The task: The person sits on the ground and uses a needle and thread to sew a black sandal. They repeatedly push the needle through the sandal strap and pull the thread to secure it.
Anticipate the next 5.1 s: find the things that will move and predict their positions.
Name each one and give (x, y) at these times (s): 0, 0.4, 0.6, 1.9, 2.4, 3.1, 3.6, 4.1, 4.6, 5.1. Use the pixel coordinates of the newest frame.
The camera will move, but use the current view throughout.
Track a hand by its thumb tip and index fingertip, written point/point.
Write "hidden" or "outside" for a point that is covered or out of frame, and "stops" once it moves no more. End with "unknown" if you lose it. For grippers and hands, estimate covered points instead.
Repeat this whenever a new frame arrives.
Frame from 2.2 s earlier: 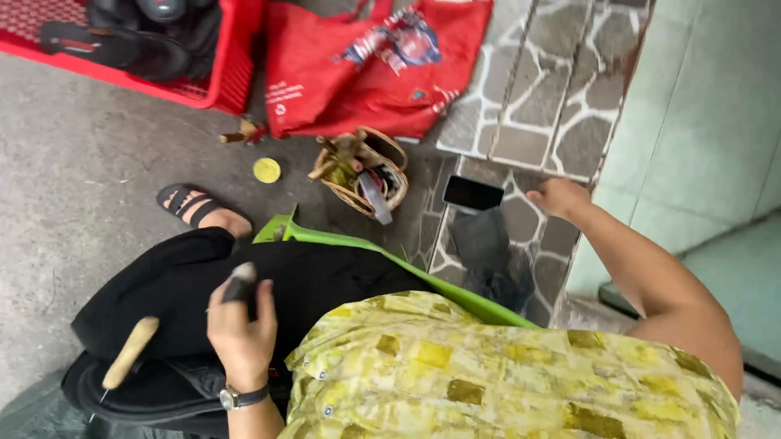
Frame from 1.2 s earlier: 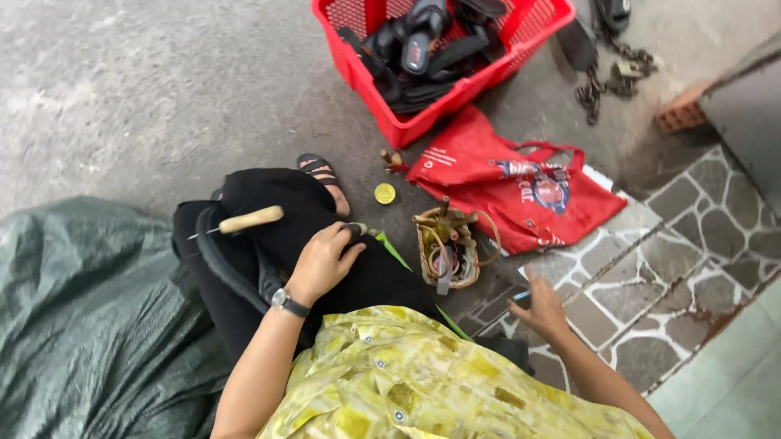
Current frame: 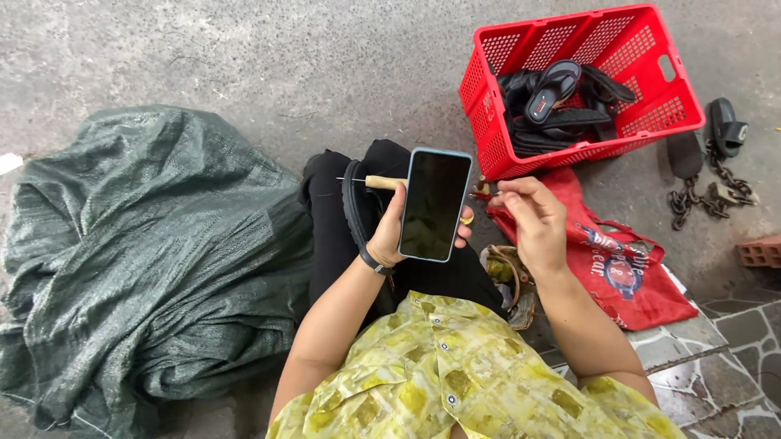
smartphone in blue case: (434, 205) (436, 199) (457, 215) (448, 191) (440, 208) (443, 207) (442, 205) (444, 208) (436, 209) (438, 209)
left hand: (400, 180)/(464, 196) (407, 181)/(457, 189) (445, 199)/(469, 212) (382, 180)/(420, 164) (393, 181)/(427, 163) (406, 195)/(430, 164) (399, 190)/(425, 167) (401, 188)/(428, 166) (387, 188)/(422, 169) (387, 185)/(421, 165)
right hand: (507, 196)/(502, 187) (475, 206)/(492, 160) (498, 182)/(486, 165) (489, 216)/(474, 210) (463, 218)/(441, 219) (441, 207)/(438, 207) (439, 211)/(439, 205) (449, 208)/(441, 208) (449, 222)/(438, 207) (443, 224)/(436, 205)

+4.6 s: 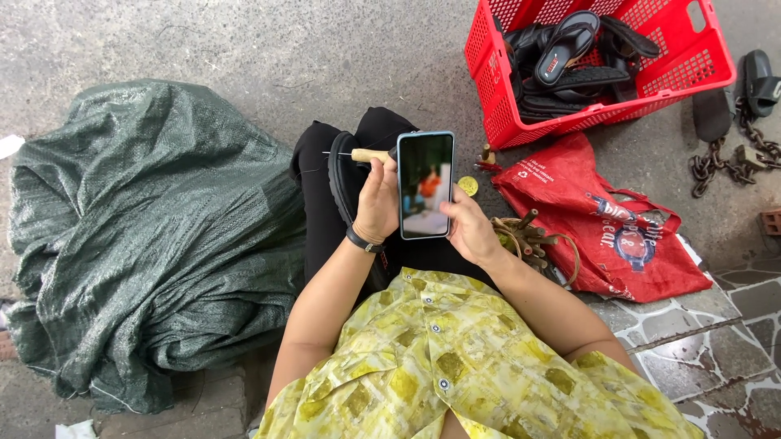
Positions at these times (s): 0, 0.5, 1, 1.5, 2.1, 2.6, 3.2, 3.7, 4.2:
left hand: (375, 164)/(413, 143) (375, 160)/(412, 138) (392, 165)/(423, 143) (387, 159)/(424, 143) (380, 153)/(421, 138) (379, 155)/(419, 140) (380, 156)/(419, 140) stops
right hand: (442, 198)/(431, 183) (435, 201)/(428, 181) (461, 173)/(433, 168) (470, 170)/(425, 172) (465, 180)/(438, 183) (464, 178)/(434, 183) (464, 179)/(435, 182) (454, 182)/(434, 177) (451, 184)/(438, 180)

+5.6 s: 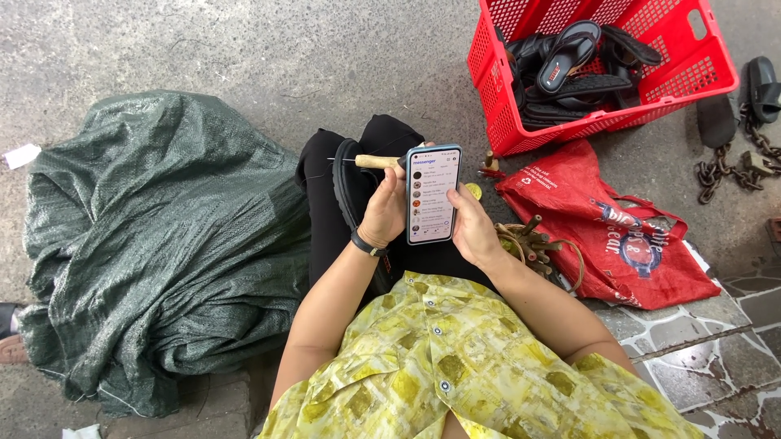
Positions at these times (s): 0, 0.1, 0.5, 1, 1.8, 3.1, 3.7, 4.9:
left hand: (388, 164)/(427, 146) (387, 164)/(426, 147) (391, 165)/(427, 148) (391, 164)/(427, 143) (407, 162)/(421, 144) (403, 159)/(416, 139) (403, 159)/(416, 141) (411, 160)/(426, 144)
right hand: (453, 189)/(440, 179) (452, 188)/(439, 180) (445, 190)/(439, 181) (462, 180)/(436, 177) (444, 203)/(457, 155) (449, 248)/(451, 217) (470, 204)/(469, 185) (468, 189)/(484, 151)

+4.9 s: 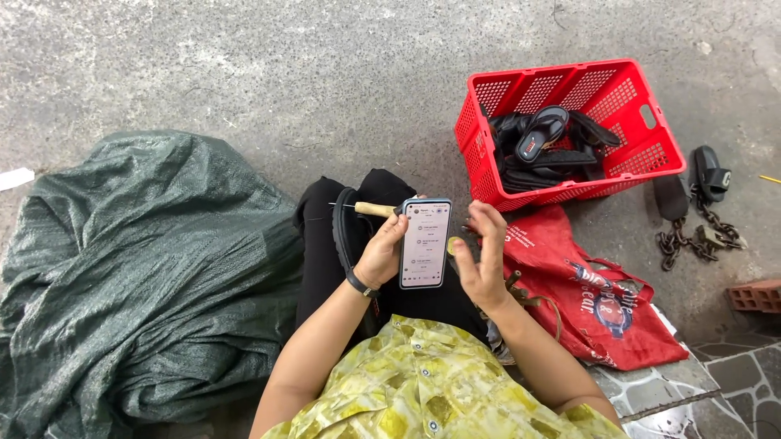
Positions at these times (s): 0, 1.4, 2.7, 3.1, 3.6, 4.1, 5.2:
smartphone in blue case: (425, 244) (507, 187) (504, 180) stops
black sandal: (350, 248) (350, 248) (350, 248) (350, 248) (350, 248) (356, 211) (375, 208)
left hand: (406, 211)/(419, 199) (288, 251)/(284, 230) (304, 257)/(302, 241) (330, 230)/(305, 199) (340, 216)/(329, 204) (355, 230)/(344, 197) (363, 235)/(357, 210)
right hand: (456, 240)/(471, 208) (514, 213)/(512, 204) (513, 218)/(506, 218) (436, 216)/(435, 210) (364, 204)/(357, 195) (351, 187)/(342, 171) (381, 160)/(375, 161)

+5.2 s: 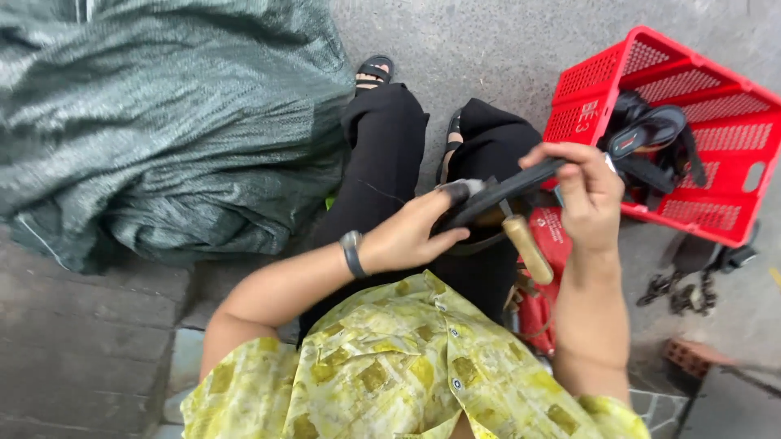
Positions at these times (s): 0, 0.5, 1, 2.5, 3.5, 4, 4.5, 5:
black sandal: (500, 201) (457, 196) (461, 169) (469, 152) (481, 144) (475, 141) (481, 147) (467, 141)
wooden-handled sewing awl: (525, 244) (525, 244) (525, 244) (497, 149) (503, 166) (506, 174) (523, 164) (487, 165)
left hand: (473, 229)/(478, 191) (451, 227)/(436, 205) (460, 209)/(433, 161) (431, 165)/(423, 130) (466, 170)/(460, 165) (452, 168)/(448, 169) (452, 147)/(426, 173) (444, 8)/(455, 55)
right hand: (562, 165)/(540, 147) (482, 141)/(465, 136) (486, 119)/(467, 111) (479, 166)/(463, 140) (656, 162)/(631, 145) (476, 202)/(477, 144) (506, 186)/(510, 133) (467, 163)/(463, 149)

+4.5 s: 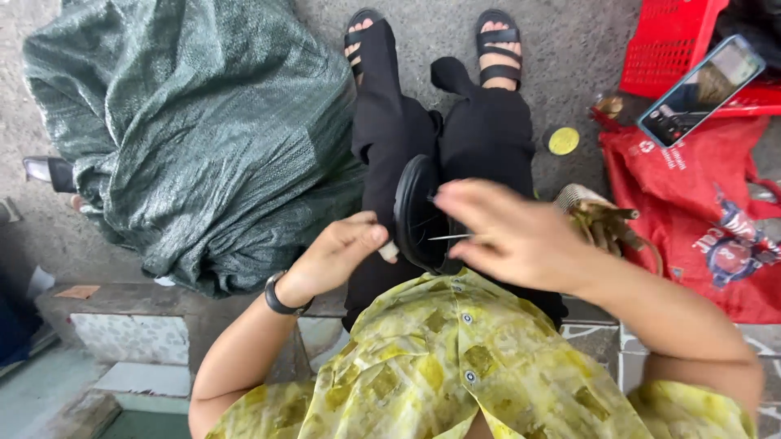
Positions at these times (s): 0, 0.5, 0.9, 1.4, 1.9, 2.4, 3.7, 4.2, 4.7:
black sandal: (423, 215) (420, 192) (420, 193) (427, 189) (416, 197) (425, 193) (433, 184) stops
wooden-handled sewing awl: (470, 238) (453, 226) (458, 206) (447, 201) (451, 204) (493, 200) (474, 223) (461, 190) (453, 194)
left hand: (386, 229)/(368, 261) (320, 67)/(363, 108) (410, 232)/(395, 162) (431, 226)/(417, 156) (390, 213)/(389, 197) (420, 207)/(400, 202) (360, 127)/(378, 175) (403, 207)/(397, 157) (422, 207)/(410, 166)
right hand: (469, 247)/(455, 189) (430, 213)/(423, 196) (448, 206)/(426, 184) (437, 202)/(429, 182) (428, 207)/(419, 184) (466, 214)/(430, 200) (455, 205)/(439, 198) (452, 190)/(418, 176) (440, 195)/(419, 173)

